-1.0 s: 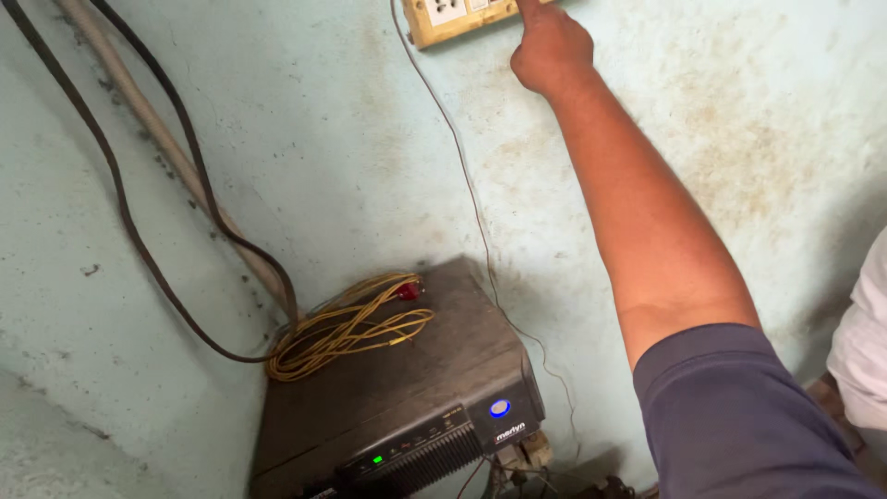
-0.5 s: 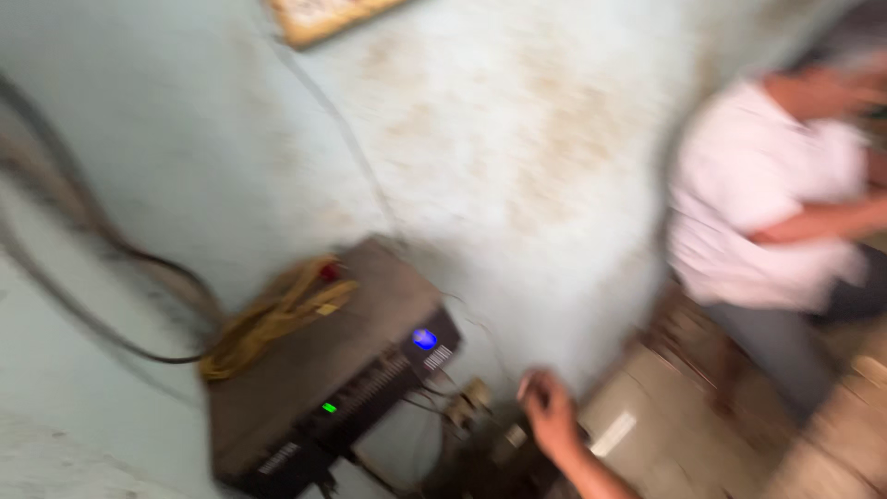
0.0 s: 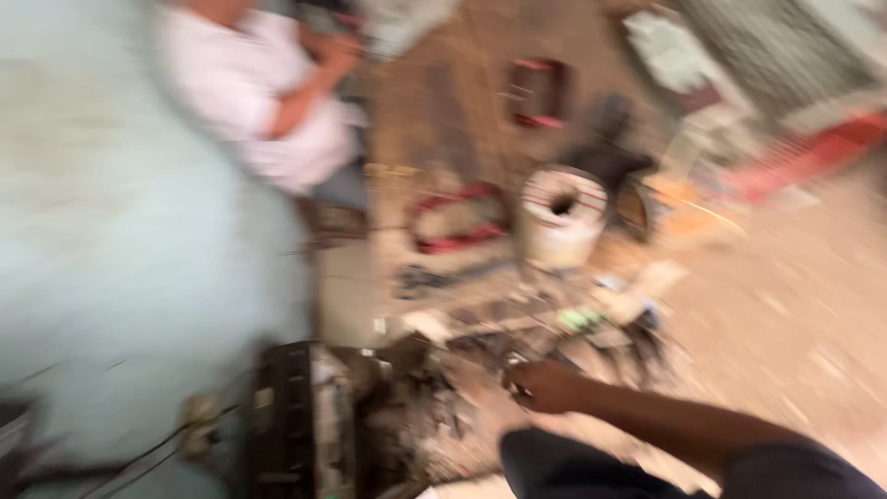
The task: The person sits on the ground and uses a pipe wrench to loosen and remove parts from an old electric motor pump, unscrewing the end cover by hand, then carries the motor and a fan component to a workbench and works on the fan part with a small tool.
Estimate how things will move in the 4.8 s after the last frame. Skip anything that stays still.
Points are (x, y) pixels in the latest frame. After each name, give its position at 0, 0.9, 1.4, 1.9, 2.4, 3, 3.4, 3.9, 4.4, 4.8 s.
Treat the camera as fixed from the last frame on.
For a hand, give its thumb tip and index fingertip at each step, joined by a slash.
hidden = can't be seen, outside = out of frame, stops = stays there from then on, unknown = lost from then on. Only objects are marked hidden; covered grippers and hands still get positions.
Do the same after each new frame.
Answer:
grey motor cooling fan: hidden (828, 334) outside outside outside outside outside outside outside outside
left hand: (415, 482)/(402, 470) (802, 311)/(801, 320) outside outside outside outside outside outside outside outside
right hand: (518, 402)/(510, 392) outside outside outside outside outside outside outside outside outside

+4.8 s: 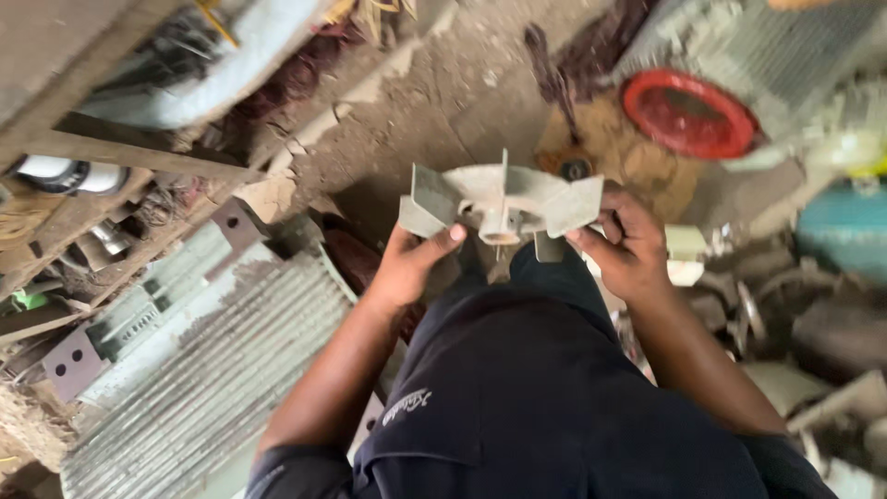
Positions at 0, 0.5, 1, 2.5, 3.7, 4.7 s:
grey motor cooling fan: (499, 205) (313, 103) (203, 117) (281, 117) (444, 255) (446, 255)
paintbrush with yellow and red handle: hidden hidden outside outside (476, 198) (471, 205)
left hand: (458, 233)/(456, 203) (282, 165)/(285, 137) (186, 162)/(186, 144) (277, 178)/(271, 149) (501, 266)/(441, 274) (495, 272)/(440, 270)
right hand: (574, 233)/(583, 209) (367, 67)/(349, 49) outside outside (478, 207)/(438, 222) (474, 218)/(446, 223)

